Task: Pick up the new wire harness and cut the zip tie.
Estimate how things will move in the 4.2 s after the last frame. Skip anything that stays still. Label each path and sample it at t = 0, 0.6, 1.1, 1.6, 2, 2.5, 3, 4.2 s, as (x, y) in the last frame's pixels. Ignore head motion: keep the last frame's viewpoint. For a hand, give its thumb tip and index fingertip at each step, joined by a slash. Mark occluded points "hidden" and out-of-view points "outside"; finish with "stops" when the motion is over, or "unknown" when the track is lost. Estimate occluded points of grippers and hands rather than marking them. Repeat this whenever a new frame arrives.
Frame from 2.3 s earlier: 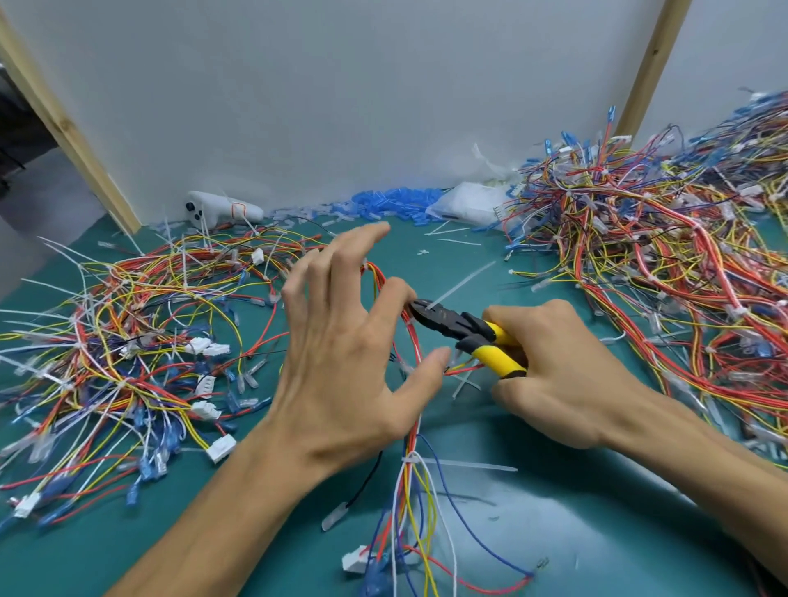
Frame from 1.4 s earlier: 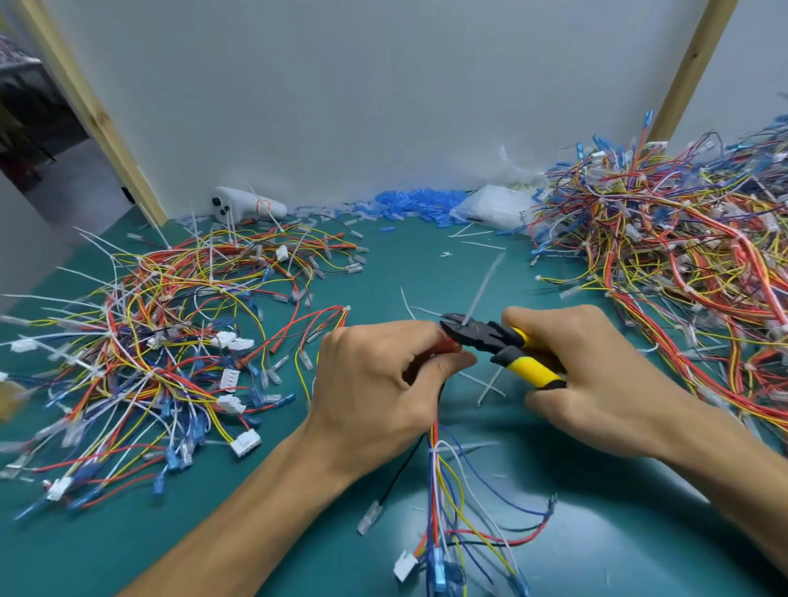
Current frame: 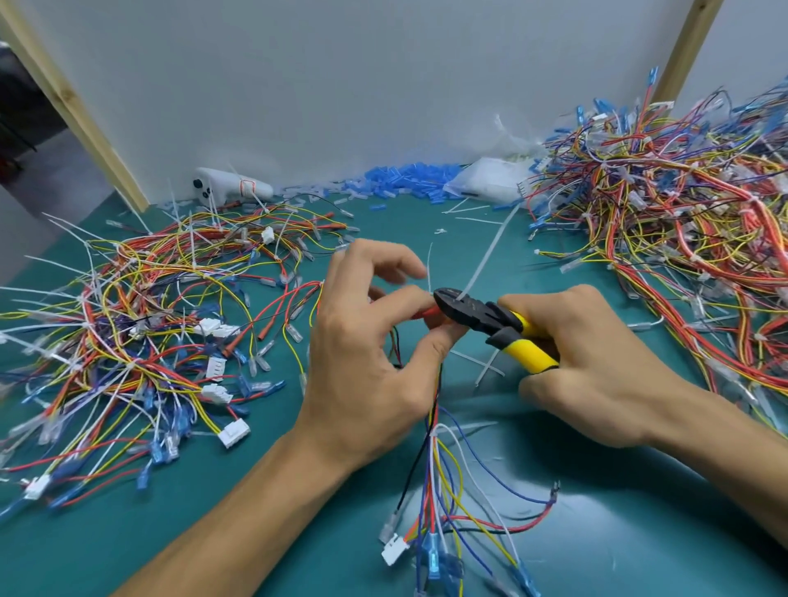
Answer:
yellow and black cutting pliers: (507, 332) (569, 282) (584, 263) (600, 243) (524, 312) (519, 320) (521, 305) (490, 298)
multicolored wire harness: (435, 406) (400, 377) (430, 418) (425, 406) (415, 384) (418, 399) (411, 388) (382, 357)
left hand: (457, 318)/(440, 320) (419, 283)/(408, 305) (492, 375)/(462, 385) (485, 358)/(457, 362) (438, 288)/(417, 320) (444, 305)/(428, 329) (432, 300)/(417, 328) (388, 267)/(377, 305)
right hand: (530, 378)/(548, 351) (546, 364)/(544, 342) unknown

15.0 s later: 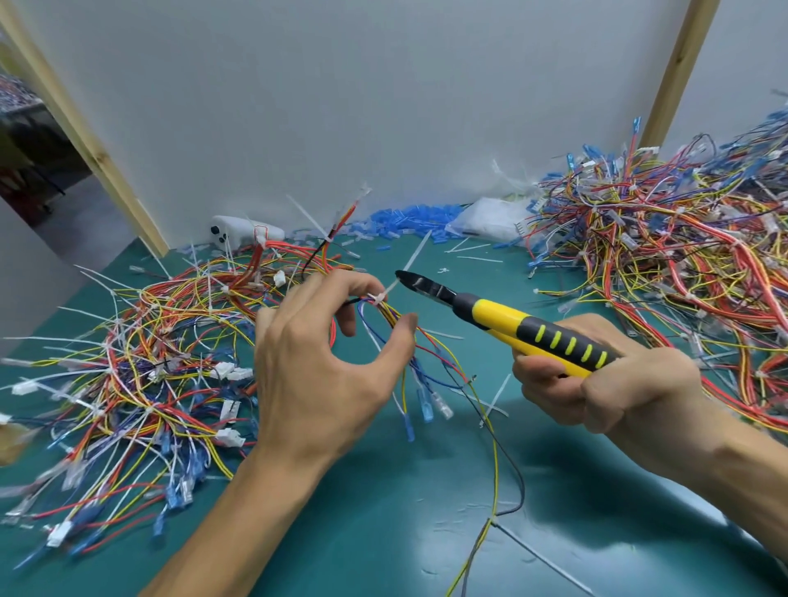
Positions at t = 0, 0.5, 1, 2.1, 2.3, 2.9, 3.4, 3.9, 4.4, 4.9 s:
yellow and black cutting pliers: hidden hidden (502, 308) (478, 349) (481, 351) (475, 358) (470, 355) (469, 350) (497, 355) (488, 354)
multicolored wire harness: (379, 308) (381, 318) (381, 318) (380, 343) (383, 345) (380, 347) (381, 347) (381, 348) (406, 362) (403, 357)
left hand: (416, 314)/(385, 298) (412, 324)/(385, 310) (402, 318)/(381, 321) (405, 334)/(391, 338) (404, 336)/(394, 339) (405, 340)/(392, 344) (405, 341)/(395, 347) (407, 340)/(389, 355) (431, 355)/(415, 361) (429, 347)/(414, 356)

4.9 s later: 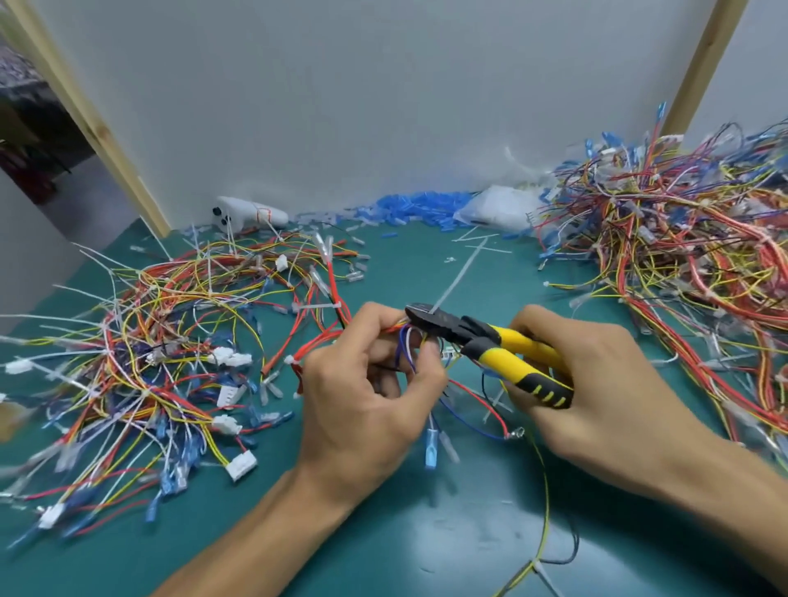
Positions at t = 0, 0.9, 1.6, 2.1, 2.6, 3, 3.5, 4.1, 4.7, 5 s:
yellow and black cutting pliers: (495, 348) (503, 346) (503, 347) (511, 351) (516, 353) (513, 353) (517, 342) (541, 308) (519, 338) (487, 385)
multicolored wire harness: (406, 348) (415, 352) (407, 345) (407, 346) (409, 345) (408, 343) (401, 339) (326, 302) (301, 283) (290, 287)
left hand: (434, 339)/(418, 348) (434, 344)/(423, 345) (427, 335)/(413, 340) (428, 336)/(412, 344) (432, 338)/(414, 346) (430, 338)/(413, 343) (429, 329)/(410, 342) (301, 263)/(299, 277) (290, 259)/(283, 264) (249, 255)/(245, 265)
right hand: (515, 390)/(521, 367) (525, 398)/(508, 350) (532, 408)/(538, 375) (553, 401)/(565, 384) (565, 410)/(571, 390) (563, 408)/(570, 389) (556, 406)/(572, 376) (560, 387)/(576, 349) (555, 401)/(565, 367) (540, 419)/(526, 386)

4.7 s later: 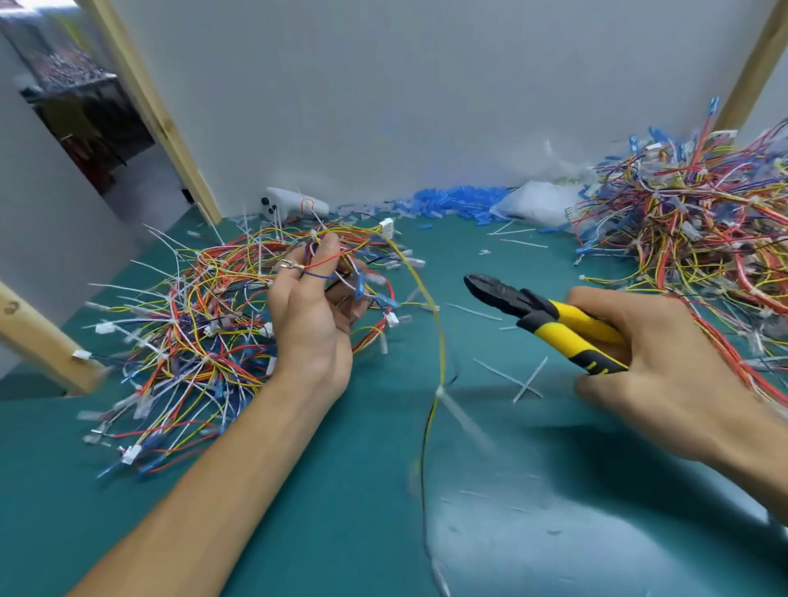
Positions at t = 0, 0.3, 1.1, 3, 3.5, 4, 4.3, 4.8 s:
yellow and black cutting pliers: (552, 322) (517, 369) (532, 344) (664, 242) (639, 246) (526, 348) (542, 324) (532, 362)
multicolored wire harness: (347, 265) (336, 269) (346, 267) (413, 274) (397, 253) (354, 240) (370, 280) (346, 320)
left hand: (338, 242)/(332, 246) (301, 238)/(297, 247) (316, 235)/(317, 245) (411, 259)/(411, 228) (362, 256)/(367, 203) (347, 261)/(351, 190) (341, 253)/(361, 206) (463, 344)/(502, 335)
right hand: (585, 384)/(597, 351) (569, 404)/(557, 371) (572, 379)/(555, 326) (659, 349)/(584, 339) (616, 327)/(572, 309) (572, 387)/(549, 346) (589, 368)/(581, 332) (601, 357)/(530, 323)

